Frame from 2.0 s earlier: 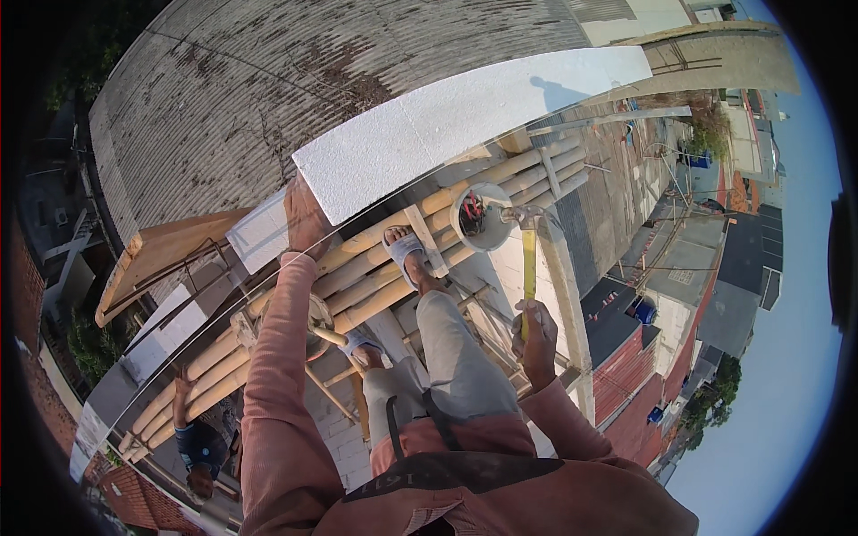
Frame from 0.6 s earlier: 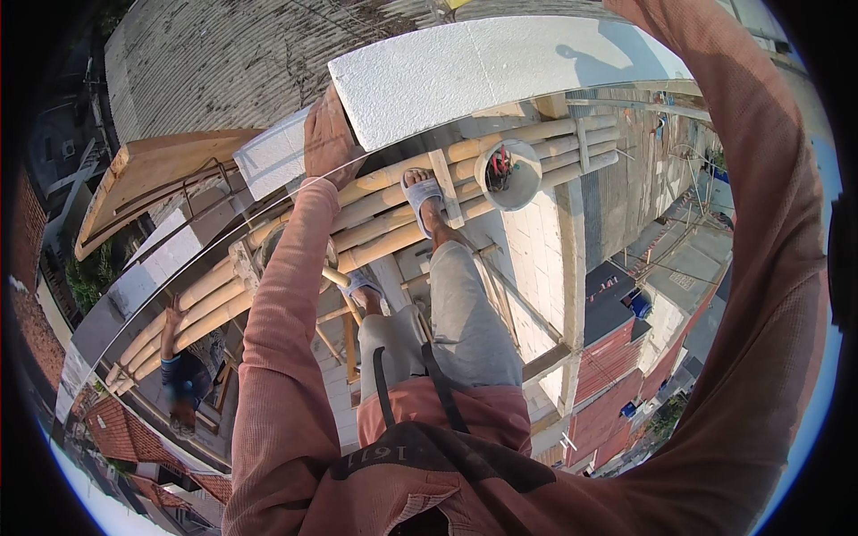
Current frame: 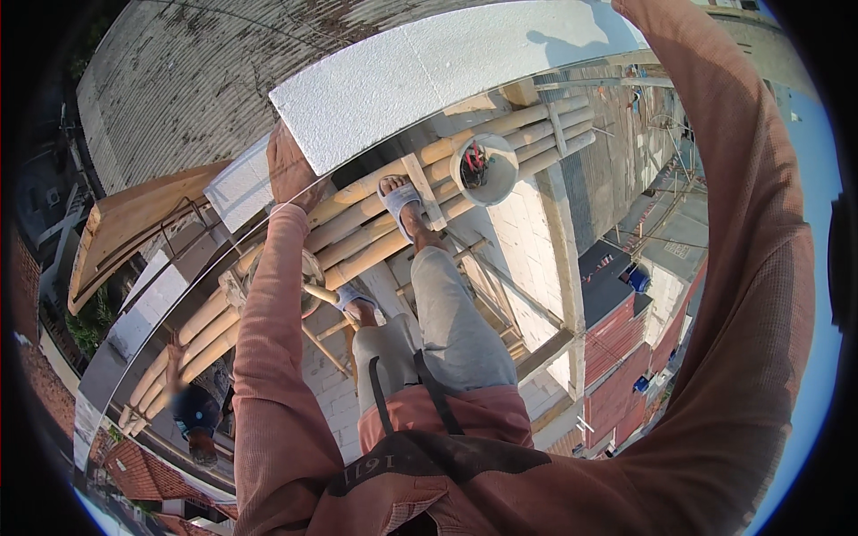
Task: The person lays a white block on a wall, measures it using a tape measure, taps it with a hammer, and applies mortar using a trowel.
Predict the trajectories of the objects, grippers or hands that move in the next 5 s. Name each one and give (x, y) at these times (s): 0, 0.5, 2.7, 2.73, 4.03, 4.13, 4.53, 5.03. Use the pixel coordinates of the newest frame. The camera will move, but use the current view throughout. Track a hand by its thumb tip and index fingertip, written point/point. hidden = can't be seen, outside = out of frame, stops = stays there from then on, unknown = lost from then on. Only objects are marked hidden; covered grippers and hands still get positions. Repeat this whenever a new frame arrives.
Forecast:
yellow-handled hammer: hidden hidden (643, 53) (651, 50) (498, 193) (490, 179) (486, 173) (473, 183)
left hand: (332, 157)/(302, 119) (333, 156)/(307, 123) (334, 128)/(315, 93) (338, 129)/(313, 94) (352, 238)/(323, 202) (359, 274)/(333, 241) (354, 361)/(336, 350) (356, 379)/(346, 374)
right hand: (746, 120)/(743, 111) (664, 19)/(666, 16) (655, 135)/(654, 106) (656, 136)/(654, 104) (499, 207)/(496, 210) (494, 199)/(493, 201) (497, 192)/(496, 189) (481, 205)/(487, 198)

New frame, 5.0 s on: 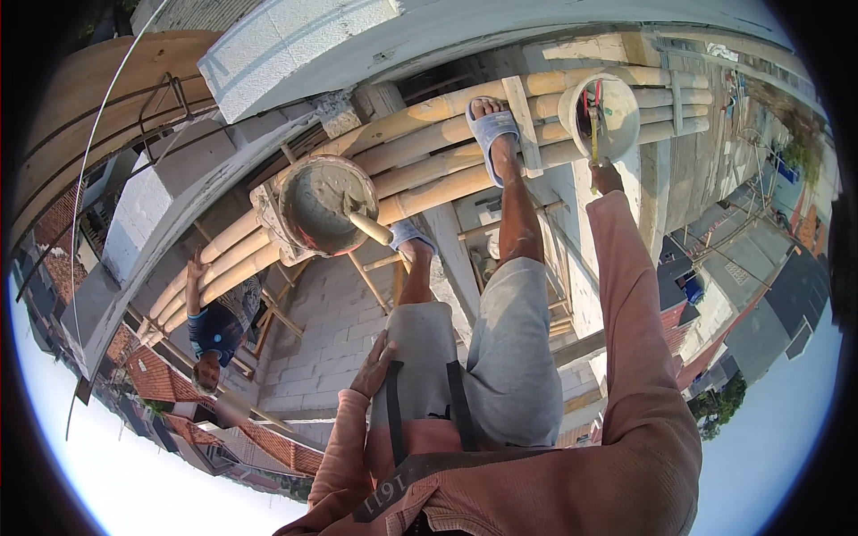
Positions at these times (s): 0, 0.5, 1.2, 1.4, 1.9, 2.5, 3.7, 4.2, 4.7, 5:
yellow and black tape measure: hidden hidden hidden hidden (629, 154) (429, 330) (464, 439) (678, 524) (680, 450) (664, 471)
left hand: (394, 342)/(384, 330) (358, 351)/(359, 352) (361, 312)/(356, 311) (360, 315)/(357, 314) (362, 327)/(354, 317) (404, 312)/(422, 284) (252, 386)/(245, 365) (182, 339)/(185, 327) (271, 262)/(286, 247) (264, 266)/(272, 254)
right hand: (593, 164)/(601, 158) (618, 160)/(618, 155) (584, 136)/(598, 126) (588, 137)/(600, 130) (626, 153)/(637, 156) (429, 342)/(444, 287) (494, 380)/(486, 336) (745, 291)/(742, 276) (700, 328)/(697, 323) (689, 356)/(688, 344)

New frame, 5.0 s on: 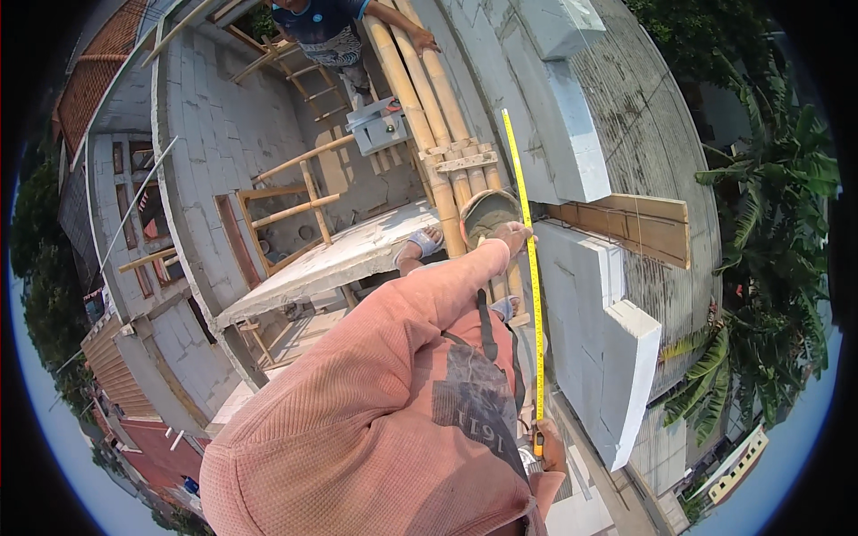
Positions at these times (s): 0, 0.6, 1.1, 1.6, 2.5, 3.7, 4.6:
yellow and black tape measure: (539, 441) (530, 432) (514, 415) (522, 401) (500, 284) stops
wooden-handled trowel: (482, 245) (482, 245) (482, 245) (482, 245) (482, 245) (503, 253) (479, 258)
left hand: (533, 232)/(533, 234) (477, 203)/(480, 206) (508, 279)/(500, 279) (456, 292)/(443, 285) (400, 289)/(427, 249) (388, 317)/(396, 273) (446, 232)/(433, 214)
right hand: (539, 424)/(534, 424) (515, 435)/(523, 409) (505, 414)/(519, 392) (526, 387)/(521, 383) (499, 281)/(506, 286) (485, 270)/(495, 269) (472, 294)/(482, 282)

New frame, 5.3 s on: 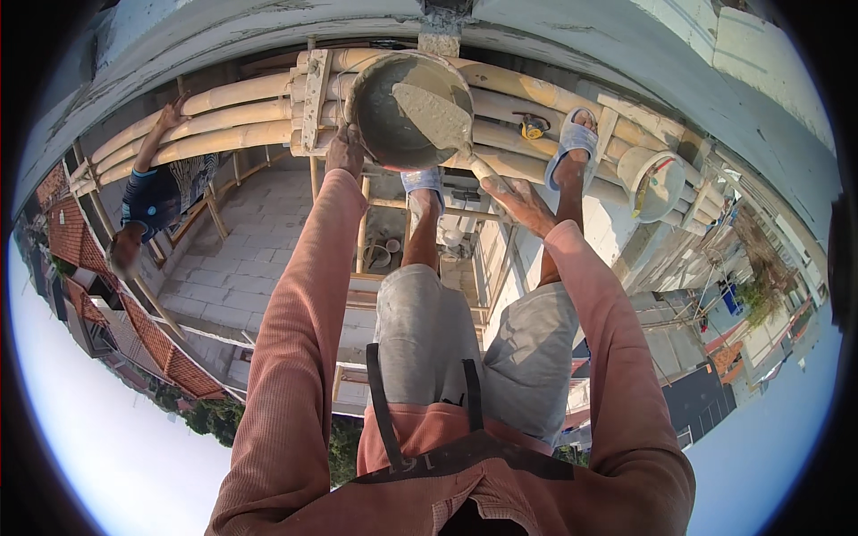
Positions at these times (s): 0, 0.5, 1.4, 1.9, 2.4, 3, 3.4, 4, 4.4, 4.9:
wooden-handled trowel: (456, 138) (524, 168) (471, 145) (790, 322) hidden hidden hidden (479, 209) (420, 180) (420, 180)
left hand: (353, 123)/(349, 125) (353, 124)/(351, 123) (342, 228)/(328, 215) (326, 253)/(314, 233) (329, 225)/(313, 200) (318, 210)/(308, 190) (305, 232)/(300, 212) (385, 348)/(387, 331) (379, 335)/(382, 322) (336, 252)/(331, 244)
right hand: (491, 189)/(493, 190) (560, 205)/(568, 209) (524, 169)/(537, 176) (751, 370)/(733, 352) (822, 264)/(819, 269) unknown

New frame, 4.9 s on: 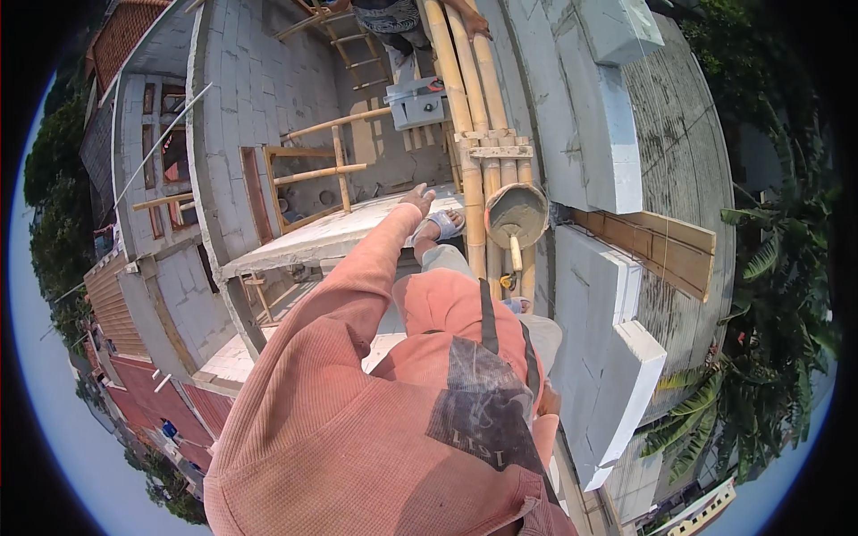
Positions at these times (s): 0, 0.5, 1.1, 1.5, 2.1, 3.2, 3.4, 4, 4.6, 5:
left hand: (433, 193)/(422, 183) (432, 188)/(417, 172) (452, 180)/(441, 167) (465, 214)/(462, 215) (388, 243)/(389, 241) (399, 247)/(399, 246) (395, 261)/(396, 261) (408, 245)/(408, 243) (410, 247)/(408, 247) (411, 252)/(409, 249)
right hand: (544, 376)/(542, 385) (555, 350)/(565, 345) (555, 345)/(563, 347) (574, 347)/(579, 360) (537, 347)/(538, 356) (541, 338)/(544, 350) (545, 343)/(548, 355) (537, 340)/(542, 351) (544, 346)/(550, 357) (535, 346)/(542, 359)

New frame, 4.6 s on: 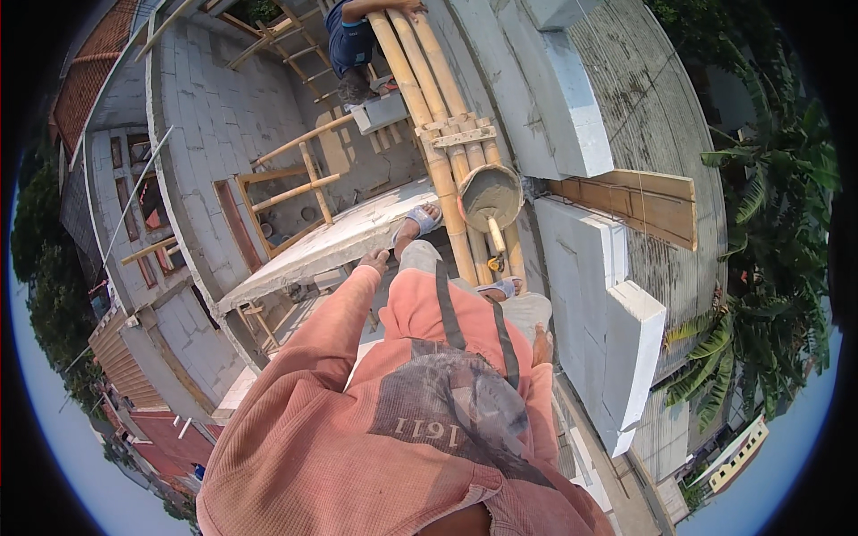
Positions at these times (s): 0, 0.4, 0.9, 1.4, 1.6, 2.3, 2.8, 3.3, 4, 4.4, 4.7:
left hand: (387, 250)/(385, 251) (389, 255)/(387, 253) (400, 276)/(385, 274) (406, 280)/(391, 263) (407, 282)/(398, 264) (411, 283)/(402, 264) (417, 293)/(400, 266) (422, 277)/(406, 262) (369, 187)/(350, 193) (342, 150)/(319, 155) (340, 141)/(309, 154)
right hand: (538, 322)/(548, 332) (530, 324)/(540, 334) (498, 329)/(532, 337) (501, 338)/(537, 353) (503, 335)/(531, 349) (510, 333)/(546, 340) stops

